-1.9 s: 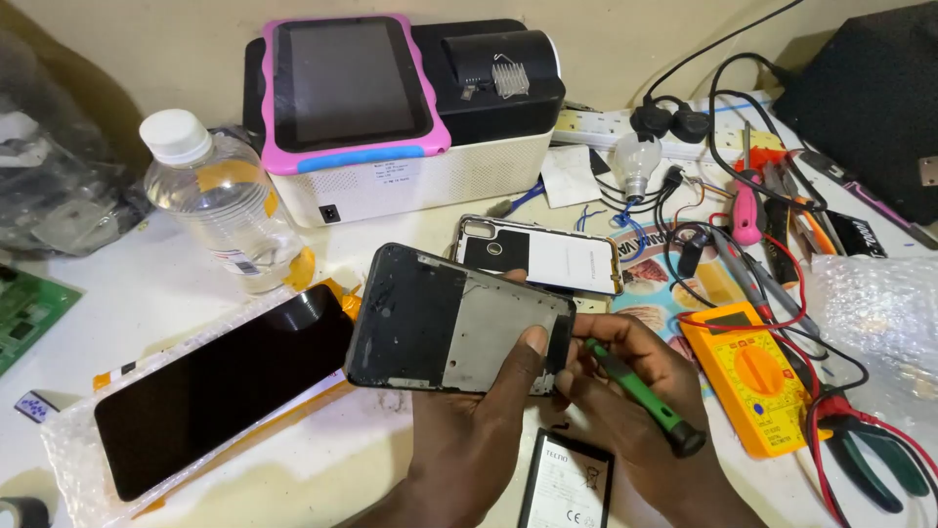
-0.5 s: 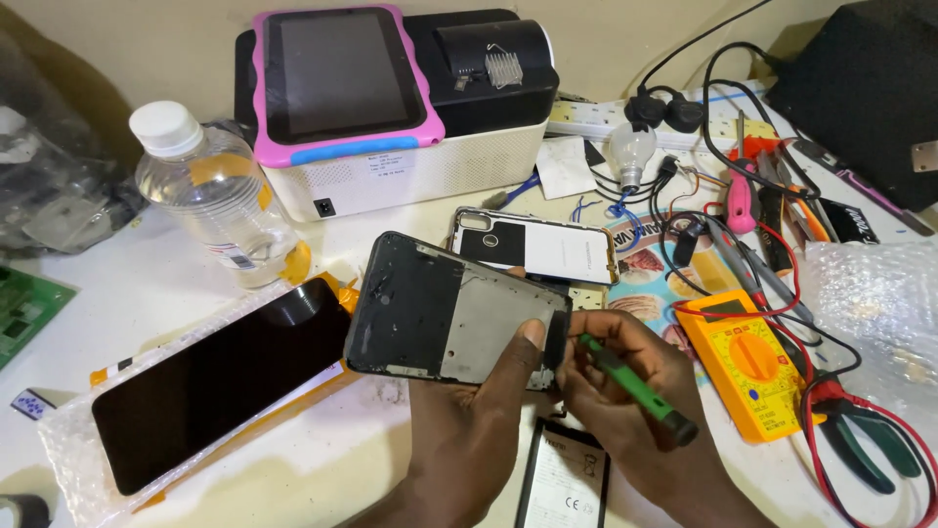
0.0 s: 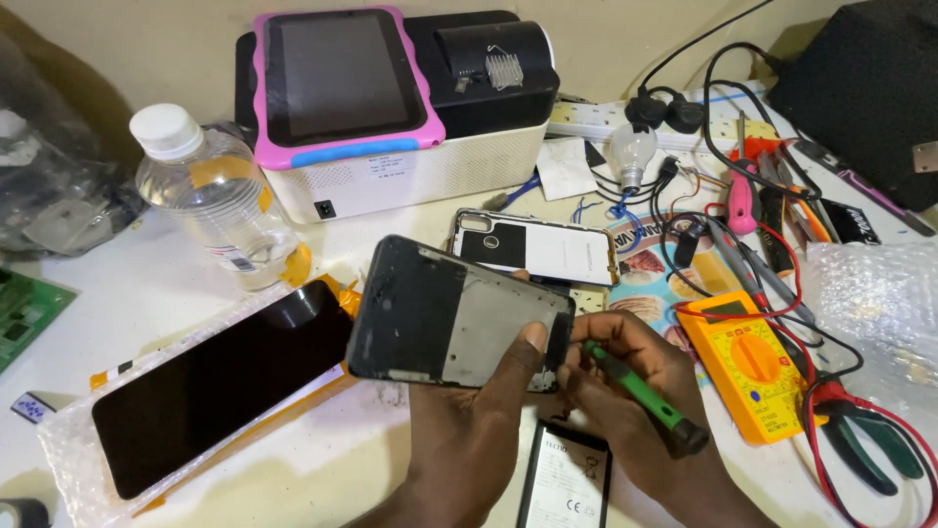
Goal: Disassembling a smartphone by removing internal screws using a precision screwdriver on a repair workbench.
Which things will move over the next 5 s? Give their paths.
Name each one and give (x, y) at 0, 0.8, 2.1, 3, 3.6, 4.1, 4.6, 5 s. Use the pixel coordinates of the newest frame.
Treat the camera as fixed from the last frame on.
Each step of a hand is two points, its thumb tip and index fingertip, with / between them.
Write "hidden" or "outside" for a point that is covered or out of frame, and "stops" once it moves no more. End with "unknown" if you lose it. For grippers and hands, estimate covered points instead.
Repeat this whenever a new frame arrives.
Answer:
black and grey smartphone chassis: (460, 317) (467, 323) (471, 325) (485, 345) (457, 311) (476, 307) (481, 302) (501, 298)
green precision screwdriver: (638, 390) (709, 356) (687, 377) (669, 391) (730, 365) (695, 383) (643, 397) (644, 391)
left hand: (535, 331)/(518, 292) (550, 341)/(531, 289) (554, 344)/(530, 283) (569, 355)/(546, 287) (529, 334)/(519, 320) (514, 327)/(493, 285) (509, 322)/(518, 294) (521, 324)/(528, 320)
right hand: (564, 373)/(565, 347) (634, 313)/(628, 320) (598, 325)/(593, 350) (597, 331)/(602, 355) (652, 323)/(650, 323) (609, 359)/(569, 339) (560, 389)/(577, 383) (567, 391)/(587, 391)

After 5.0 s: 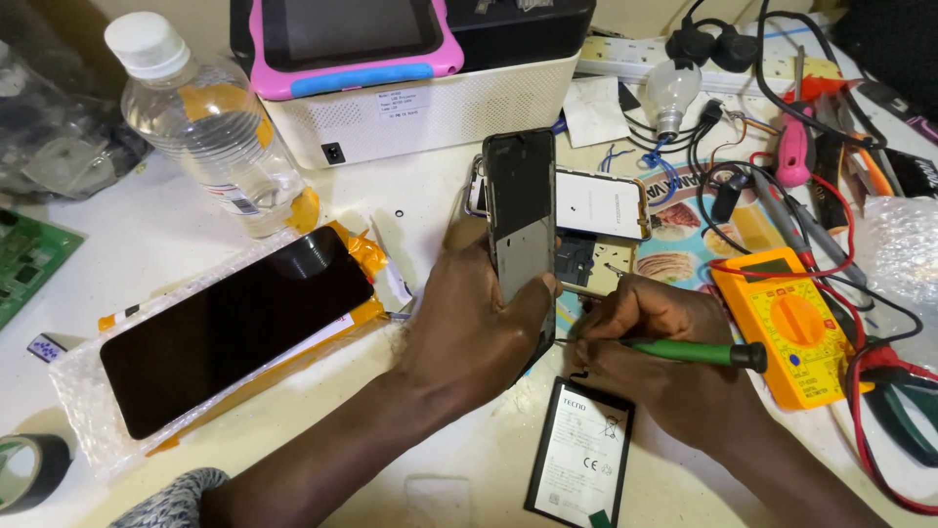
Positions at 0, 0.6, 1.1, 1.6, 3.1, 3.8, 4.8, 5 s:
black and grey smartphone chassis: (522, 246) (509, 250) (507, 249) (503, 250) (507, 261) (504, 260) (482, 246) (485, 247)
green precision screwdriver: (674, 351) (674, 361) (660, 387) (661, 387) (674, 382) (679, 380) (650, 366) (621, 360)
left hand: (543, 275)/(550, 272) (538, 275)/(532, 238) (533, 273)/(537, 242) (527, 278)/(537, 245) (532, 288)/(541, 250) (537, 284)/(531, 240) (542, 277)/(543, 298) (548, 281)/(533, 232)
right hand: (588, 348)/(611, 349) (585, 354)/(606, 350) (567, 357)/(591, 361) (569, 361)/(594, 362) (588, 360)/(608, 360) (593, 360)/(609, 368) (575, 332)/(568, 316) (563, 319)/(561, 331)

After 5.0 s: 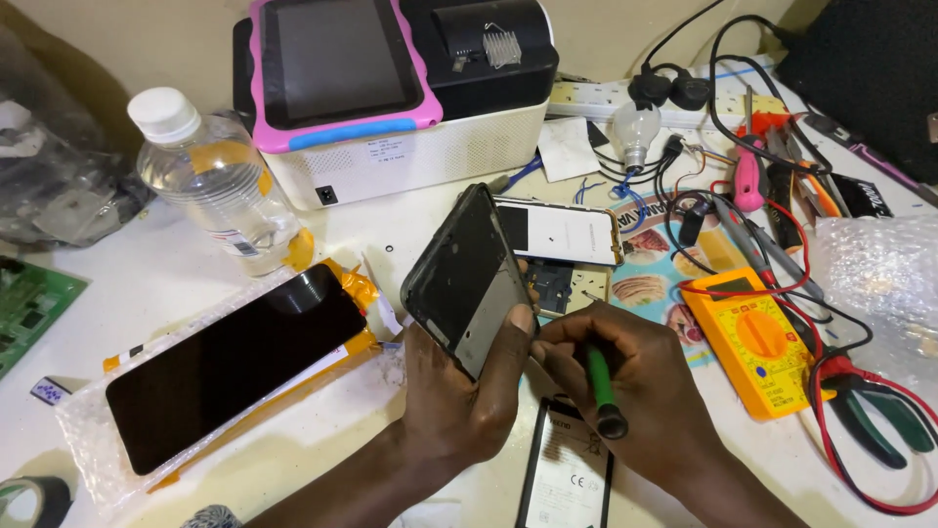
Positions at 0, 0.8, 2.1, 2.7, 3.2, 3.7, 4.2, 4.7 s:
black and grey smartphone chassis: (467, 283) (482, 302) (481, 297) (462, 302) (452, 295) (449, 293) (451, 290) (458, 284)
green precision screwdriver: (599, 381) (707, 343) (618, 381) (671, 363) (791, 345) (724, 376) (660, 387) (762, 402)
left hand: (524, 312)/(510, 268) (541, 335)/(543, 299) (537, 325)/(534, 290) (537, 330)/(529, 276) (501, 330)/(512, 312) (504, 297)/(509, 266) (519, 308)/(486, 261) (504, 316)/(514, 297)
right hand: (544, 346)/(543, 356) (638, 315)/(629, 323) (551, 351)/(569, 376) (611, 327)/(620, 335) (703, 312)/(699, 341) (621, 332)/(619, 326) (574, 340)/(579, 358) (701, 351)/(722, 314)

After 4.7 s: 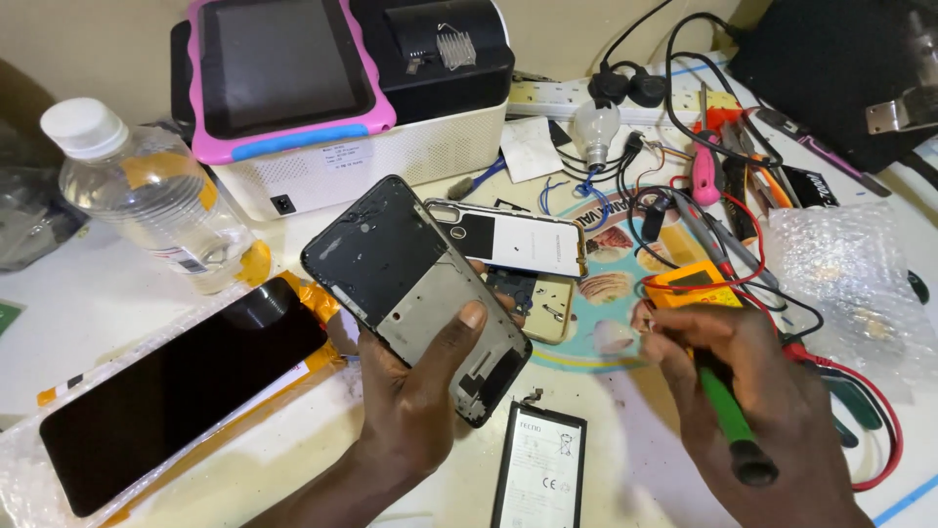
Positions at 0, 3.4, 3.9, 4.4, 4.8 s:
black and grey smartphone chassis: (416, 296) (428, 294) (430, 296) (432, 290) (437, 279)
green precision screwdriver: (718, 400) (653, 340) stops
left hand: (467, 326)/(472, 307) (480, 303)/(487, 271) (480, 300)/(494, 283) (478, 299)/(483, 270) (483, 297)/(492, 250)

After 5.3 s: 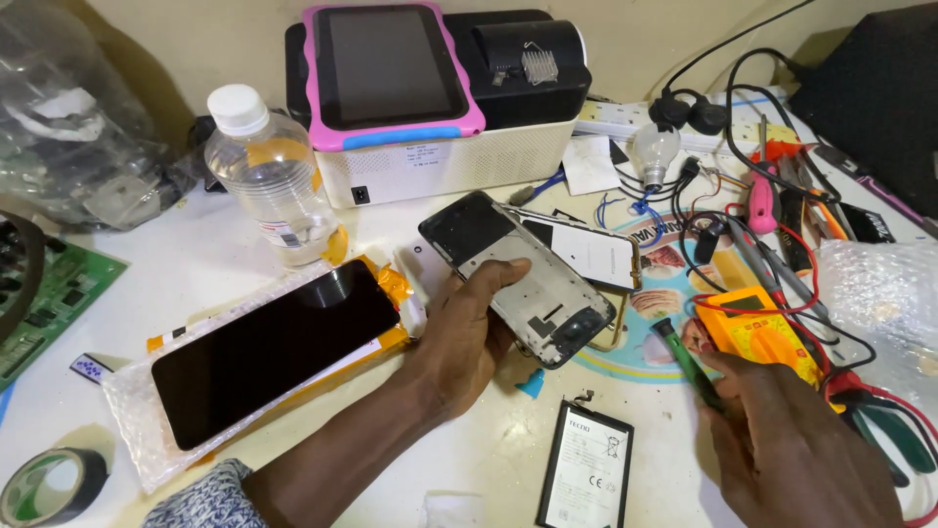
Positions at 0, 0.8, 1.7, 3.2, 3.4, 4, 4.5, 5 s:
black and grey smartphone chassis: (516, 277) (488, 250) (468, 270) (466, 251) (465, 249) (465, 262) (477, 285) (486, 300)
green precision screwdriver: (693, 373) (695, 263) (684, 269) (700, 261) (703, 255) (701, 245) (776, 315) (708, 323)
left hand: (523, 264)/(521, 254) (540, 273)/(533, 259) (443, 315)/(563, 311) (543, 257)/(557, 279) (535, 254)/(553, 278) (534, 268)/(520, 284) (543, 284)/(561, 337) (548, 290)/(569, 352)
right hand: (715, 424)/(720, 357) (636, 285)/(662, 272) (619, 289)/(641, 282) (662, 272)/(653, 274) (671, 264)/(629, 274) (620, 313)/(627, 301) (638, 285)/(611, 306) (590, 303)/(587, 318)

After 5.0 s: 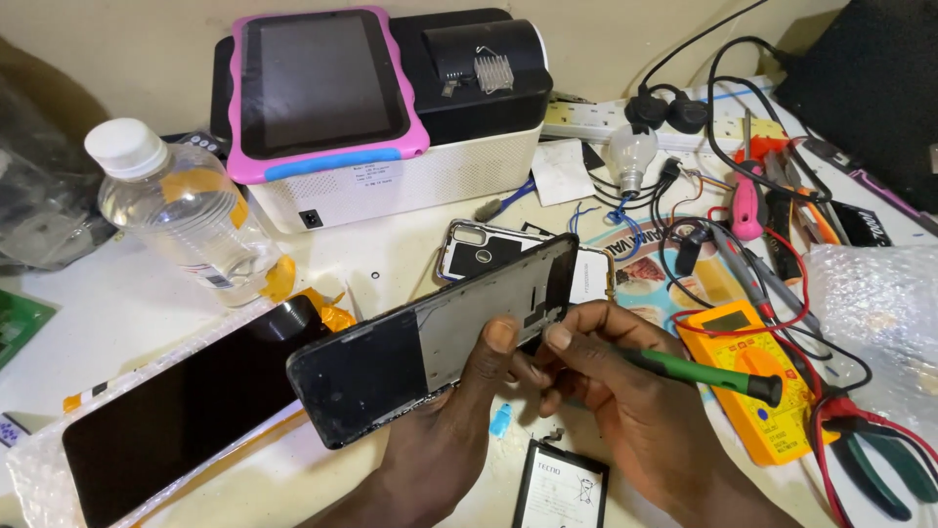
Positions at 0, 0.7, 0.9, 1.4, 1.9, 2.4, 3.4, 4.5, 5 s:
black and grey smartphone chassis: (437, 339) (552, 313) (537, 355) (530, 335) (537, 342) (545, 350) (500, 321) (507, 317) (508, 322)
green precision screwdriver: (677, 368) (770, 312) (740, 323) (666, 379) (675, 382) (686, 389) (638, 403) (628, 407) (624, 404)
left hand: (503, 327)/(532, 392) (547, 382)/(569, 315) (484, 305)/(602, 344) (483, 317)/(575, 334) (483, 318)/(532, 333) (489, 286)/(531, 298) (444, 300)/(493, 259) (461, 351)/(450, 301) (441, 303)/(463, 280)
right hand: (556, 333)/(554, 350) (645, 283)/(650, 291) (621, 289)/(619, 298) (576, 327)/(575, 343) (568, 336)/(571, 340) (553, 348)/(556, 331) (550, 364)/(542, 328) (544, 356)/(541, 332) (541, 362)/(542, 329)

